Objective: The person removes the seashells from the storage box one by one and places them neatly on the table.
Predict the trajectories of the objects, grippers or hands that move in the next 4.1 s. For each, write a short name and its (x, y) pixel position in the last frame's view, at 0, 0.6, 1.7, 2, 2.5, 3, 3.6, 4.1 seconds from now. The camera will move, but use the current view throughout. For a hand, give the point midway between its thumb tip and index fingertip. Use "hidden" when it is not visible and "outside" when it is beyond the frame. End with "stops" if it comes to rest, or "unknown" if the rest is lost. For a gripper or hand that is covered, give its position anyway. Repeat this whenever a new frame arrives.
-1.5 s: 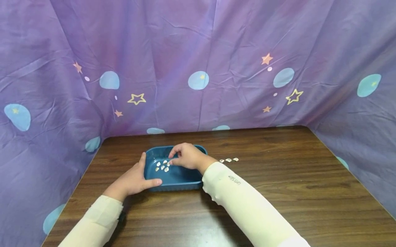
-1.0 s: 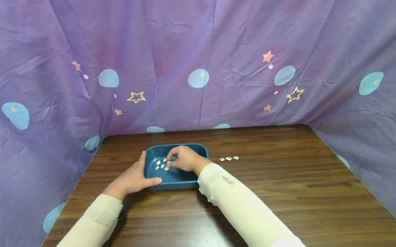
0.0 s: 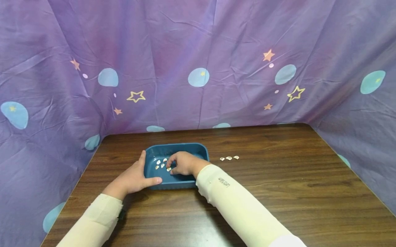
small white seashell: (169, 169) (171, 170) (169, 165) (169, 162) (180, 152) (200, 147) (217, 153) (223, 161)
right hand: (176, 170) (178, 170) (177, 165) (176, 163) (187, 152) (205, 147) (222, 153) (229, 161)

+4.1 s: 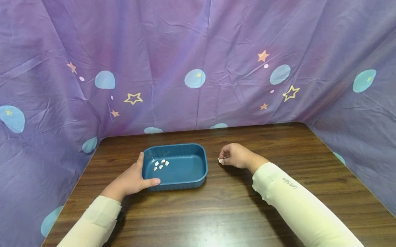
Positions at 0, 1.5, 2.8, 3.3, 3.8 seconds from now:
right hand: (226, 161) (228, 163) (182, 154) (176, 159) (174, 163)

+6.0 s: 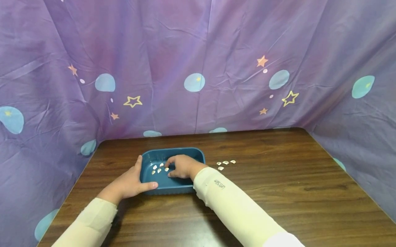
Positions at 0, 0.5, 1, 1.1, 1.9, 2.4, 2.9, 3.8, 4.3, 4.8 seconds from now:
small white seashell: (166, 169) (169, 172) (170, 173) (170, 172) (169, 172) (167, 167) (168, 155) (215, 155) (227, 164) (228, 167)
right hand: (173, 171) (177, 171) (177, 172) (177, 172) (177, 172) (175, 167) (177, 156) (222, 156) (234, 164) (234, 167)

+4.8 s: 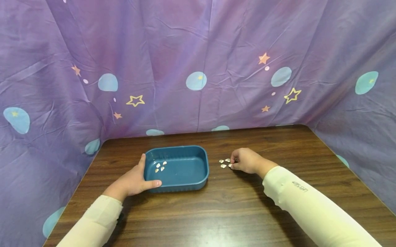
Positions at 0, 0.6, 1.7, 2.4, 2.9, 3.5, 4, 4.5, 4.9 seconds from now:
small white seashell: (165, 163) (165, 163) (165, 163) (165, 163) (165, 163) (165, 163) (168, 168) stops
right hand: (237, 165) (236, 164) (188, 156) (170, 161) (169, 165) (171, 166) (175, 169) stops

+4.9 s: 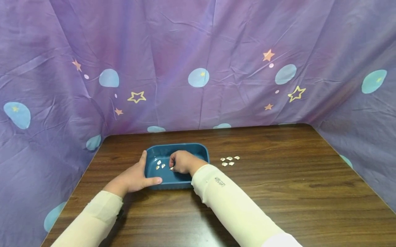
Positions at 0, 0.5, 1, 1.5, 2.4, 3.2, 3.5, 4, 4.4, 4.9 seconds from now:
small white seashell: (171, 168) (170, 168) (168, 158) (187, 144) (233, 155) (238, 162) stops
right hand: (179, 168) (178, 167) (175, 158) (193, 146) (238, 156) (244, 163) (244, 163) (243, 160) (220, 149) (189, 155)

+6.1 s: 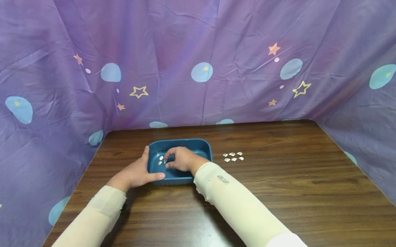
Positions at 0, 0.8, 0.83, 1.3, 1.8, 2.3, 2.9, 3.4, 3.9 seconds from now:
small white seashell: (165, 162) (165, 162) (165, 162) (170, 165) (170, 166) (170, 166) (170, 165) (168, 157) (180, 148)
right hand: (172, 162) (173, 163) (173, 163) (177, 165) (177, 166) (177, 166) (177, 165) (175, 157) (187, 149)

